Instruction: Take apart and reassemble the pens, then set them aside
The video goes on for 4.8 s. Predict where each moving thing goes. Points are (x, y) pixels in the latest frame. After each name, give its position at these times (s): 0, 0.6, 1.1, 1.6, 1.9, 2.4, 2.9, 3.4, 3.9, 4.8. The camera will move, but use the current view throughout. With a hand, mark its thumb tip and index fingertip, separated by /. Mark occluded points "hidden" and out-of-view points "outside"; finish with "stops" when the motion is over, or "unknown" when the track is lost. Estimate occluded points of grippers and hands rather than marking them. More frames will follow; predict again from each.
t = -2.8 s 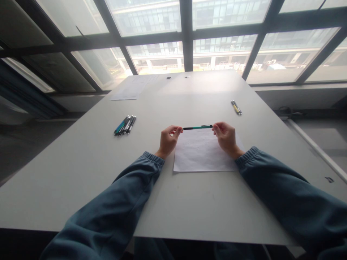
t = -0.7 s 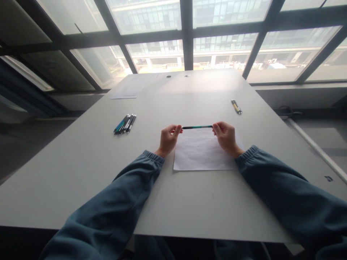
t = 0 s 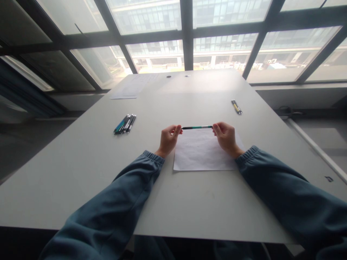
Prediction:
left hand: (181, 126)/(182, 133) (182, 126)/(182, 131) (184, 128)/(182, 120) (185, 130)/(185, 130) (182, 128)/(180, 136) (183, 128)/(177, 138) (181, 127)/(176, 138) (186, 129)/(184, 123) (184, 128)/(184, 128) (179, 126)/(185, 124)
right hand: (213, 123)/(213, 131) (213, 122)/(212, 127) (211, 124)/(211, 126) (210, 126)/(212, 128) (209, 127)/(210, 131) (208, 128)/(209, 130) (207, 129)/(209, 130) (210, 126)/(212, 127) stops

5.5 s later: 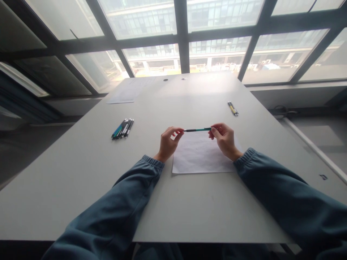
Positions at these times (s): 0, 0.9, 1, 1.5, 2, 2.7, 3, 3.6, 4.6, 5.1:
left hand: (183, 132)/(184, 131) (178, 129)/(183, 132) (182, 131)/(182, 128) (184, 133)/(185, 133) (184, 133)/(184, 136) (183, 131)/(183, 140) (183, 131)/(183, 140) (187, 134)/(184, 128) (183, 131)/(181, 135) (180, 129)/(181, 129)

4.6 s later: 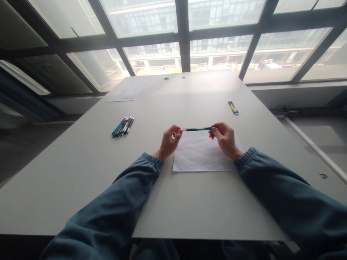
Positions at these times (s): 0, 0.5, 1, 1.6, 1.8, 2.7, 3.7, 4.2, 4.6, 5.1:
thin pen refill: hidden hidden hidden hidden hidden hidden (189, 130) (183, 124) (195, 135) (195, 139)
small pen tip cone: (182, 129) (180, 126) hidden hidden hidden hidden hidden (180, 136) hidden hidden
left hand: (182, 130)/(181, 134) (180, 127)/(181, 128) (180, 136)/(185, 134) (180, 137)/(185, 133) (181, 137)/(184, 128) (187, 134)/(187, 132) (184, 132)/(186, 132) (179, 128)/(180, 130) (189, 137)/(190, 138) (191, 140)/(192, 141)

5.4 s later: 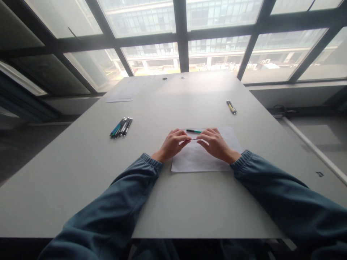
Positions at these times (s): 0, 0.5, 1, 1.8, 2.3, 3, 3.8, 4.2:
thin pen refill: (194, 139) (195, 132) (196, 131) (195, 133) (195, 133) (195, 138) (195, 135) (196, 134)
left hand: (190, 140)/(192, 141) (185, 135)/(187, 133) (185, 133)/(186, 134) (188, 135)/(187, 132) (188, 135)/(188, 133) (190, 138)/(191, 136) (183, 132)/(186, 130) (183, 135)/(181, 136)
right hand: (198, 141)/(196, 141) (205, 133)/(203, 135) (208, 131)/(206, 133) (205, 133)/(203, 136) (205, 133)/(203, 136) (200, 139)/(198, 139) (202, 136)/(201, 139) (203, 135)/(202, 137)

